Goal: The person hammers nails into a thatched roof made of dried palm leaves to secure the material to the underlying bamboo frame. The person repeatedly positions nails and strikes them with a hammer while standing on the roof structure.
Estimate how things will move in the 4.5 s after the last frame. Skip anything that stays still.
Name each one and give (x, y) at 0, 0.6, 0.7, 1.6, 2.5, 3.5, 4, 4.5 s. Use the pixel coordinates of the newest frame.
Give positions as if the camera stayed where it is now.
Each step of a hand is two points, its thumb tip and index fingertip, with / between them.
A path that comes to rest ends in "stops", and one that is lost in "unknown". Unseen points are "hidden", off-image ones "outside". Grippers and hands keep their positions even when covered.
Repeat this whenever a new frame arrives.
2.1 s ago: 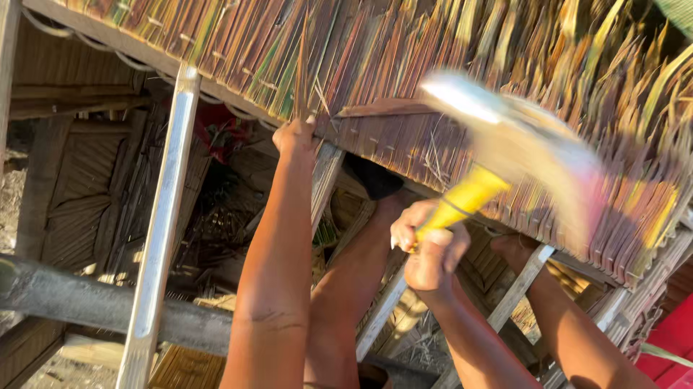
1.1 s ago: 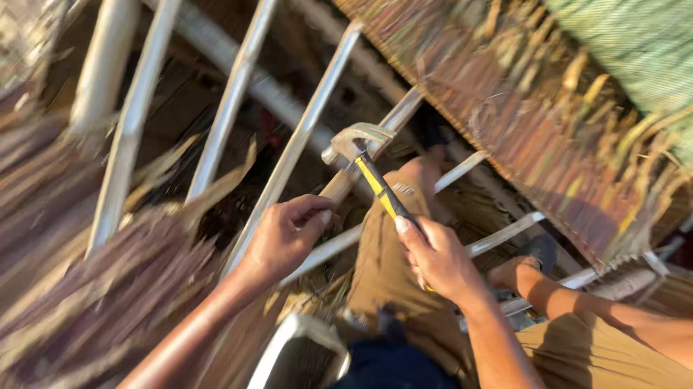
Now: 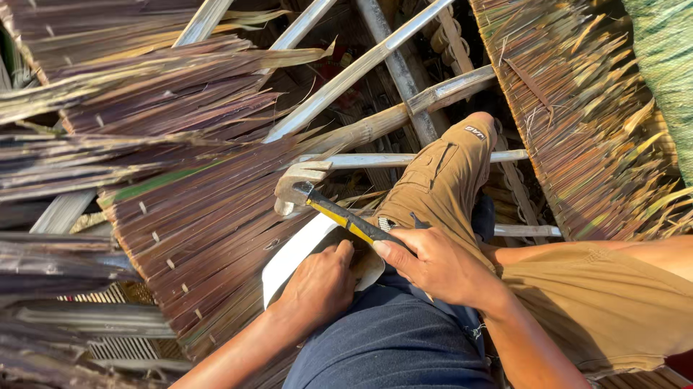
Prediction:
claw hammer with yellow and black handle: (342, 218) (520, 60) (526, 46) outside (489, 7) outside outside outside
left hand: (348, 274)/(343, 263) (477, 55)/(479, 52) (478, 25)/(478, 20) outside outside outside outside/(427, 5) outside/(431, 15)
right hand: (380, 246)/(400, 267) (528, 89)/(514, 113) (530, 66)/(518, 87) (495, 4)/(482, 21) (487, 24)/(476, 40) (501, 11)/(485, 28) outside/(491, 9) (488, 4)/(478, 21)

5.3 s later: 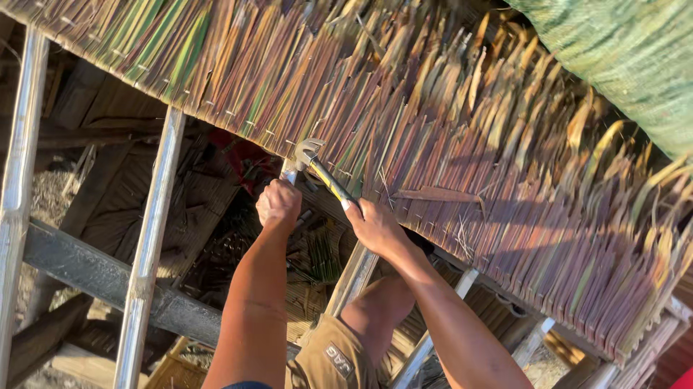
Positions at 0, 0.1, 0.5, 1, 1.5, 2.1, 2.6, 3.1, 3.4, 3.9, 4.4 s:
claw hammer with yellow and black handle: (330, 184) (344, 192) (404, 331) outside outside outside outside outside outside (261, 211) (239, 120)
left hand: (286, 179)/(284, 192) (285, 179)/(282, 190) (293, 227)/(286, 214) outside outside outside outside outside outside (134, 148)/(136, 138) (164, 57)/(161, 54)
right hand: (347, 202)/(360, 216) (358, 218)/(371, 231) (408, 381)/outside outside outside outside outside outside outside (266, 232)/(285, 255) (242, 149)/(249, 167)

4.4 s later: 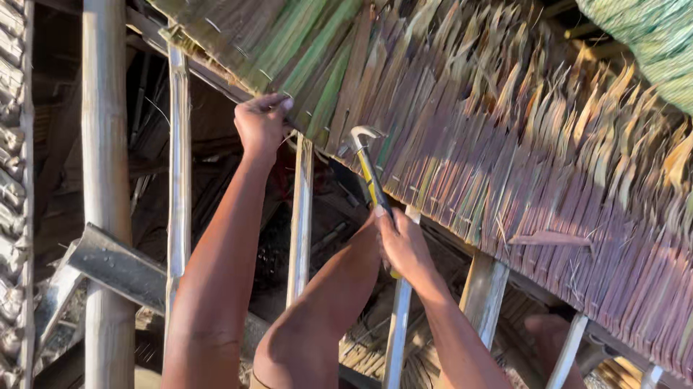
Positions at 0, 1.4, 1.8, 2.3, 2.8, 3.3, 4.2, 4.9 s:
claw hammer with yellow and black handle: (371, 182) (353, 182) (364, 190) (369, 182) (368, 181) (343, 169) (380, 214) outside
left hand: (284, 114)/(279, 109) (308, 155)/(311, 153) (288, 136)/(282, 137) (297, 120)/(291, 120) (296, 127)/(290, 125) (294, 128)/(287, 128) (275, 175)/(275, 169) outside
right hand: (377, 213)/(378, 229) (356, 208)/(367, 219) (374, 219)/(373, 219) (376, 206)/(375, 226) (372, 208)/(372, 221) (353, 190)/(360, 202) (390, 258)/(395, 276) outside

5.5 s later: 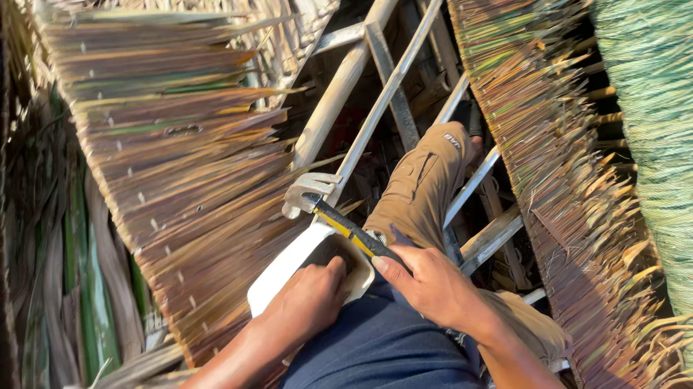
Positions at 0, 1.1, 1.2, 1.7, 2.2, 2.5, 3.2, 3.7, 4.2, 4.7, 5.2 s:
claw hammer with yellow and black handle: (346, 229) (456, 27) (462, 24) (468, 3) (477, 12) (467, 22) (469, 31) (481, 45) (465, 47) stops
left hand: (342, 284)/(338, 278) outside outside (439, 1)/outside outside outside outside (449, 26)/(444, 29) (447, 24)/(443, 27) outside outside
right hand: (378, 258)/(389, 267) (458, 38)/(452, 52) (463, 40)/(456, 54) (469, 18)/(464, 33) (474, 29)/(465, 42) (468, 37)/(462, 52) (470, 44)/(462, 57) (482, 57)/(472, 70) (469, 59)/(461, 75) stops

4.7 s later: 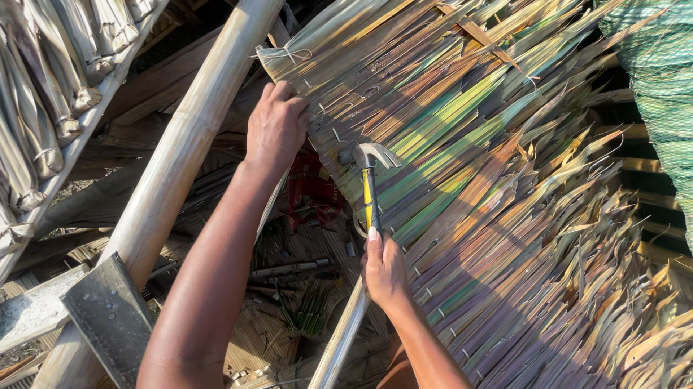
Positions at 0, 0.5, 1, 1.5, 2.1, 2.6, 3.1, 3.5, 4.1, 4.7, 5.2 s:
claw hammer with yellow and black handle: (370, 200) (371, 199) (373, 197) (363, 150) (377, 162) (375, 204) (377, 203) (375, 204) (327, 139) (328, 165) (412, 196)
left hand: (305, 107)/(305, 98) (300, 88)/(291, 89) (306, 110)/(309, 105) (309, 116)/(311, 109) (304, 113)/(309, 108) (338, 141)/(332, 143) (334, 144)/(328, 150) (328, 132)/(294, 150) (323, 134)/(300, 157) (322, 140)/(297, 156) (320, 135)/(293, 147)
right hand: (373, 229)/(367, 249) (375, 227)/(369, 249) (378, 228)/(371, 249) (359, 189)/(350, 204) (373, 202)/(367, 222) (380, 239)/(372, 259) (379, 232)/(374, 254) (377, 232)/(374, 251) (333, 186)/(329, 197) (362, 198)/(357, 214) (408, 246)/(397, 262)

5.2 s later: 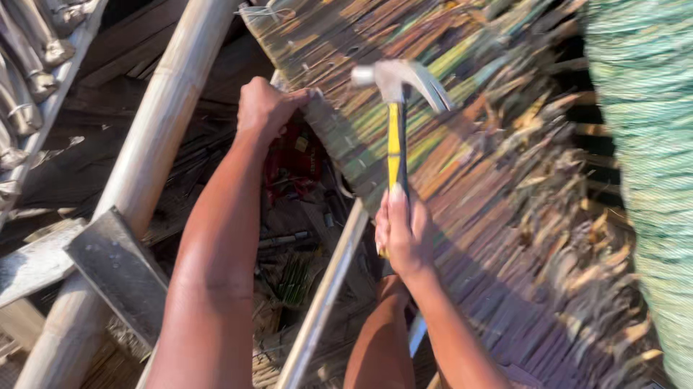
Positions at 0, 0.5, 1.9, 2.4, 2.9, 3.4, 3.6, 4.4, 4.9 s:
claw hammer with yellow and black handle: (396, 149) outside outside outside outside outside outside outside outside
left hand: (305, 96)/(279, 109) (328, 322)/(321, 299) outside outside outside outside outside unknown
right hand: (393, 194)/(383, 211) outside outside outside outside outside outside outside outside

